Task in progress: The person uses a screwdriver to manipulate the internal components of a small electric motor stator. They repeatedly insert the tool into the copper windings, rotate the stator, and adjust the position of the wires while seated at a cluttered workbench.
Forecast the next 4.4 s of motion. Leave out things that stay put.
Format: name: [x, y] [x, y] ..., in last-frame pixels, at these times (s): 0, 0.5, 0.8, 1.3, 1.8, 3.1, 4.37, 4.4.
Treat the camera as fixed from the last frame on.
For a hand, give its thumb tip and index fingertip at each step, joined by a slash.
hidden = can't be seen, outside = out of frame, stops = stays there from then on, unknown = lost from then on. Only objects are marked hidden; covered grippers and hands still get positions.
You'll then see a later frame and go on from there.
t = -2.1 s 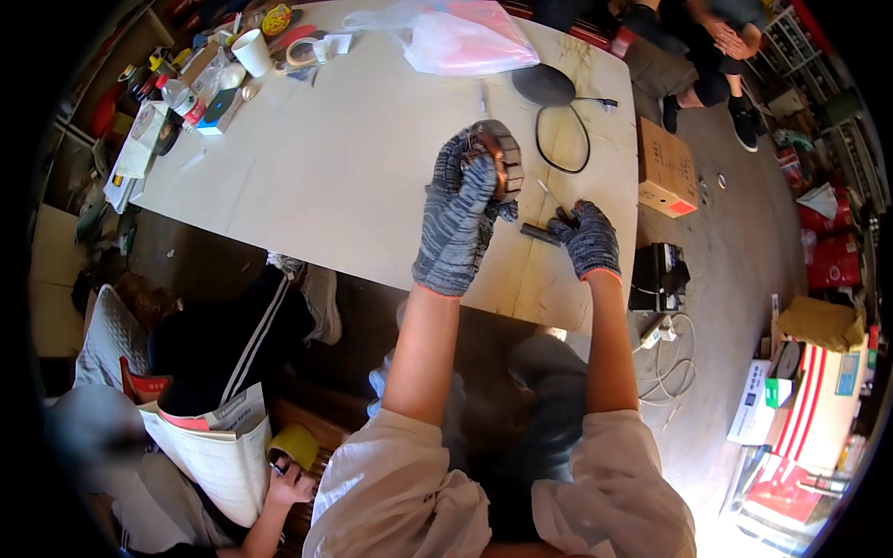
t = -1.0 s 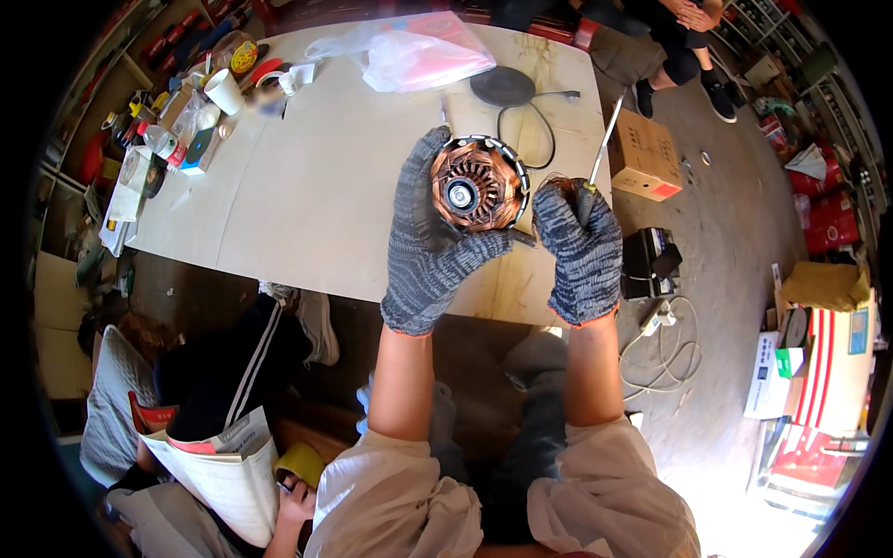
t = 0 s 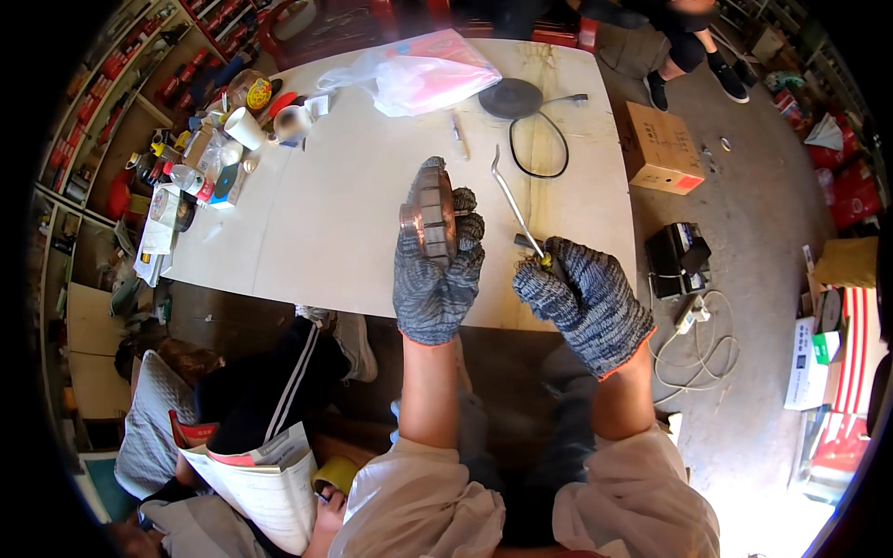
copper-wound motor stator: [431, 218] [439, 196] [449, 195] [455, 190] [457, 183] [480, 206] [488, 213] [504, 217]
black and yellow screwdriver: [537, 248] [528, 277] [523, 265] [524, 252] [528, 244] [527, 256] hidden hidden
left hand: [420, 244]/[428, 172] [486, 231]/[404, 159] [484, 235]/[412, 160] [492, 231]/[419, 155] [499, 221]/[422, 146] [503, 253]/[469, 168] [524, 246]/[492, 181] [529, 250]/[500, 184]
right hand: [518, 282]/[531, 283] [538, 300]/[556, 308] [532, 291]/[550, 294] [535, 279]/[537, 276] [540, 273]/[536, 266] [538, 274]/[539, 306] [518, 283]/[532, 278] [512, 288]/[532, 282]

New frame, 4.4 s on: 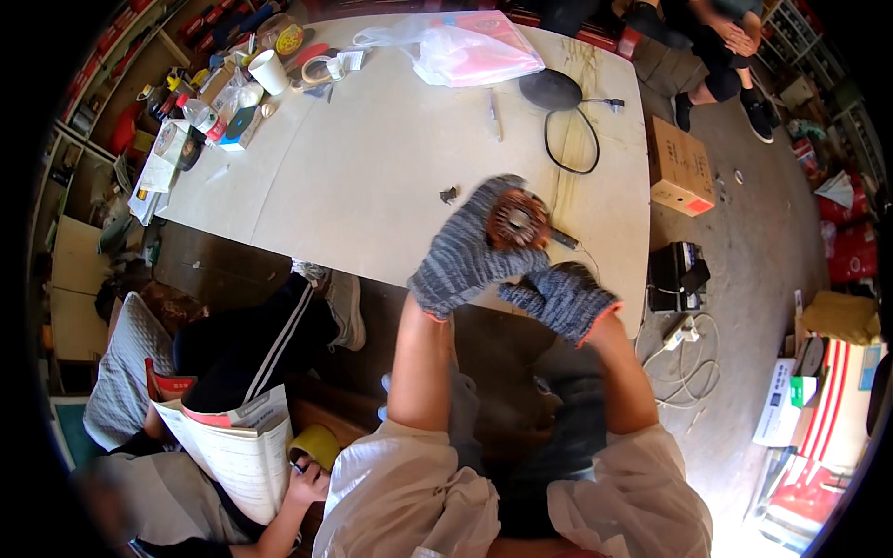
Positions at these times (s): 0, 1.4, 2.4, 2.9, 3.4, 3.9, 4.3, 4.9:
copper-wound motor stator: [518, 222] [520, 183] [540, 244] [531, 264] [491, 203] [508, 267] [486, 203] [443, 278]
coil of copper wire: hidden [558, 208] [620, 204] [646, 216] [647, 216] [681, 222] [715, 232] [753, 250]
left hand: [539, 264]/[520, 184] [526, 212]/[508, 149] [535, 260]/[542, 187] [540, 249]/[557, 208] [464, 181]/[479, 167] [511, 250]/[538, 216] [459, 183]/[475, 160] [442, 263]/[463, 235]
right hand: [511, 298]/[532, 293] [523, 216]/[547, 215] [621, 198]/[616, 185] [670, 200]/[667, 186] [668, 225]/[665, 199] [706, 210]/[698, 192] [722, 211]/[720, 205] [754, 234]/[753, 227]

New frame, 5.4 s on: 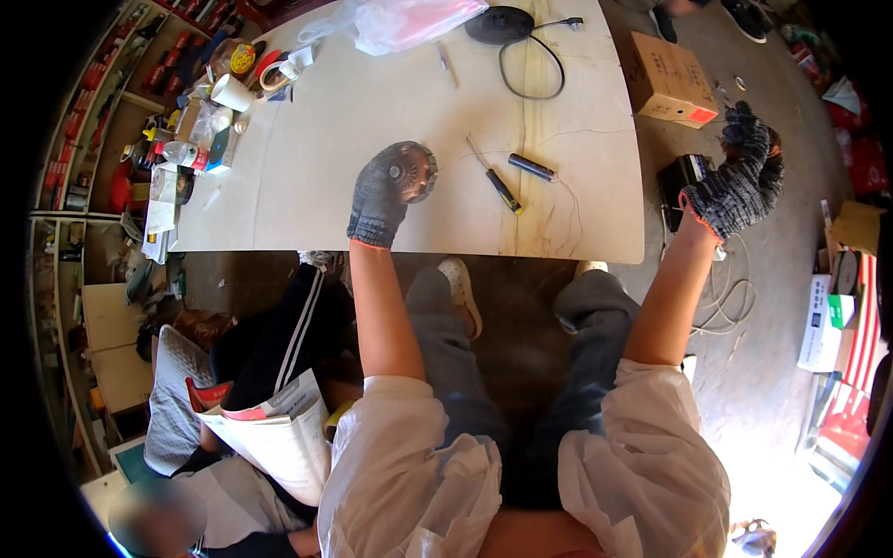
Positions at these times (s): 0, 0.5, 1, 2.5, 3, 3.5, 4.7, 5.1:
copper-wound motor stator: [410, 172] [431, 168] [445, 171] [425, 172] stops
coil of copper wire: [756, 142] [731, 141] [711, 124] [596, 186] [578, 171] [546, 151] [491, 189] [486, 203]
left hand: [401, 161]/[408, 149] [410, 152]/[423, 146] [432, 158]/[431, 146] [521, 170]/[533, 153] [442, 157]/[429, 146] [418, 129]/[398, 130] [435, 154]/[433, 149] [445, 163]/[441, 154]
right hand: [752, 134]/[747, 122] [730, 134]/[720, 120] [710, 121]/[698, 108] [603, 180]/[600, 145] [579, 165]/[573, 136] [541, 151]/[533, 128] [527, 122]/[466, 161] [476, 208]/[473, 181]

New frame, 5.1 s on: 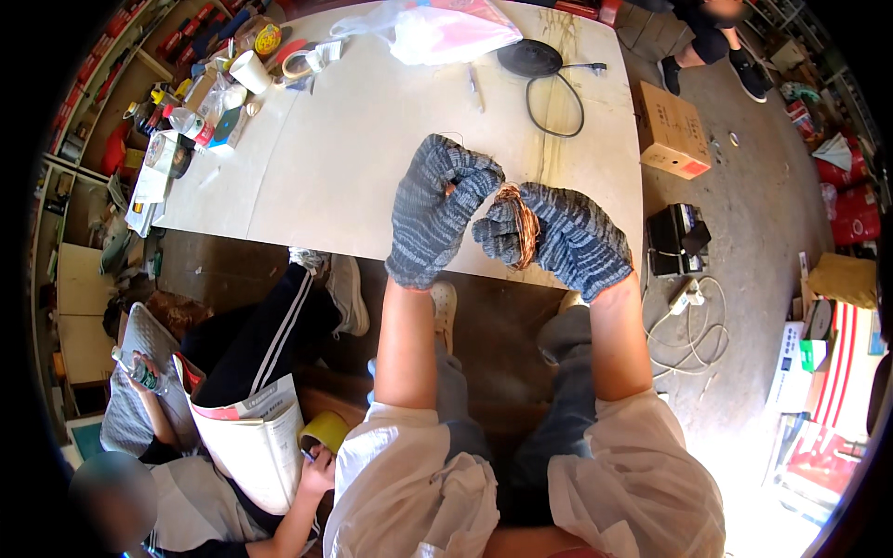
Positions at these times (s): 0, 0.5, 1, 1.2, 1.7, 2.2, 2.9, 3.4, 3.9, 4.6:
coil of copper wire: [516, 226] [554, 188] [576, 173] [582, 175] [585, 166] [578, 168] [598, 156] [555, 159] [551, 174] [544, 194]
left hand: [490, 181]/[487, 171] [510, 188]/[517, 179] [528, 205]/[533, 195] [531, 213]/[535, 203] [534, 193]/[545, 166] [538, 205]/[544, 158] [552, 225]/[563, 183] [534, 195]/[546, 183] [513, 180]/[524, 163] [516, 176]/[526, 165]
right hand: [508, 229]/[504, 203] [571, 169]/[553, 161] [596, 155]/[585, 145] [577, 158]/[576, 146] [610, 160]/[592, 144] [597, 160]/[587, 143] [584, 162]/[580, 152] [555, 173]/[552, 162] [536, 196]/[528, 197] [572, 156]/[542, 167]

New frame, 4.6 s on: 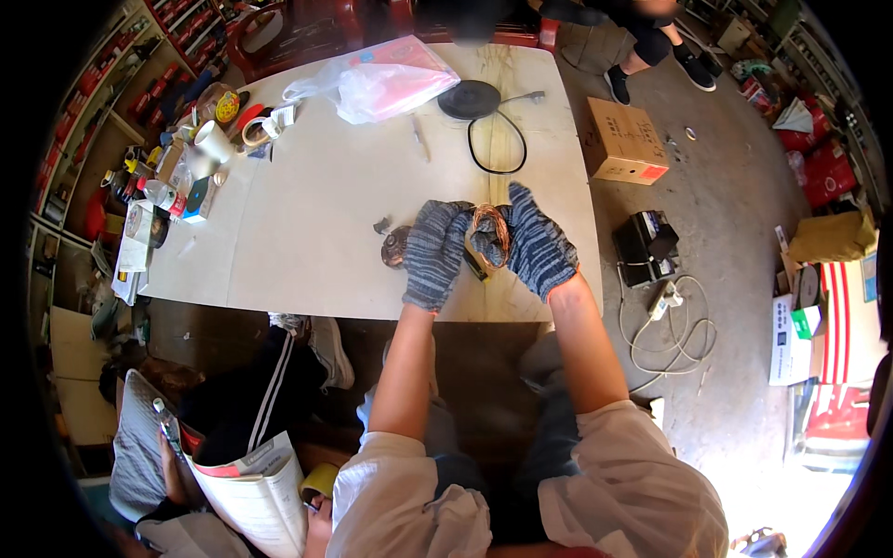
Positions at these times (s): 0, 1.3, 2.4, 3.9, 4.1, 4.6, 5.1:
copper-wound motor stator: [398, 247] hidden [413, 228] [486, 232] [470, 231] [490, 241] [422, 227]
coil of copper wire: [488, 236] [515, 194] [460, 236] [553, 186] [570, 176] [601, 175] [480, 235]
left hand: [460, 223]/[468, 211] [453, 276]/[450, 225] [437, 249]/[418, 200] [476, 245]/[483, 201] [475, 255]/[479, 205] [497, 263]/[495, 212] [407, 237]/[423, 199]
right hand: [510, 195]/[482, 210] [520, 183]/[519, 174] [471, 247]/[461, 240] [563, 185]/[546, 161] [594, 191]/[574, 157] [621, 191]/[606, 159] [490, 236]/[493, 240]

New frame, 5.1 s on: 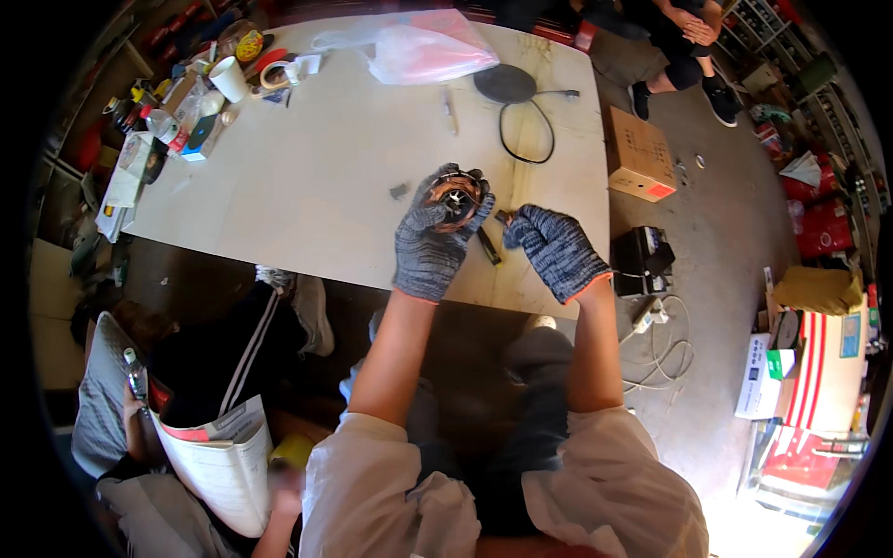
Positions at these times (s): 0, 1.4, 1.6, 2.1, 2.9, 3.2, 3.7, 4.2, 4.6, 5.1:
copper-wound motor stator: [455, 199] [528, 237] [529, 231] [524, 231] [458, 203] [492, 218] [499, 219] [491, 233] [500, 242] [508, 249]
coil of copper wire: [508, 219] [573, 199] [575, 205] [575, 195] [522, 208] [552, 226] [587, 172] [566, 183] [548, 200] [549, 212]
left hand: [439, 207]/[457, 171] [501, 209]/[542, 207] [511, 219]/[536, 200] [544, 259]/[527, 193] [483, 224]/[462, 166] [501, 239]/[496, 175] [523, 253]/[501, 175] [508, 263]/[506, 189] [516, 280]/[520, 200] [518, 283]/[524, 207]
right hand: [519, 221]/[519, 227] [582, 195]/[577, 178] [577, 192]/[569, 174] [580, 196]/[577, 179] [527, 214]/[523, 201] [590, 192]/[572, 211] [585, 187]/[579, 145] [565, 191]/[555, 148] [534, 204]/[521, 183] [529, 211]/[521, 193]

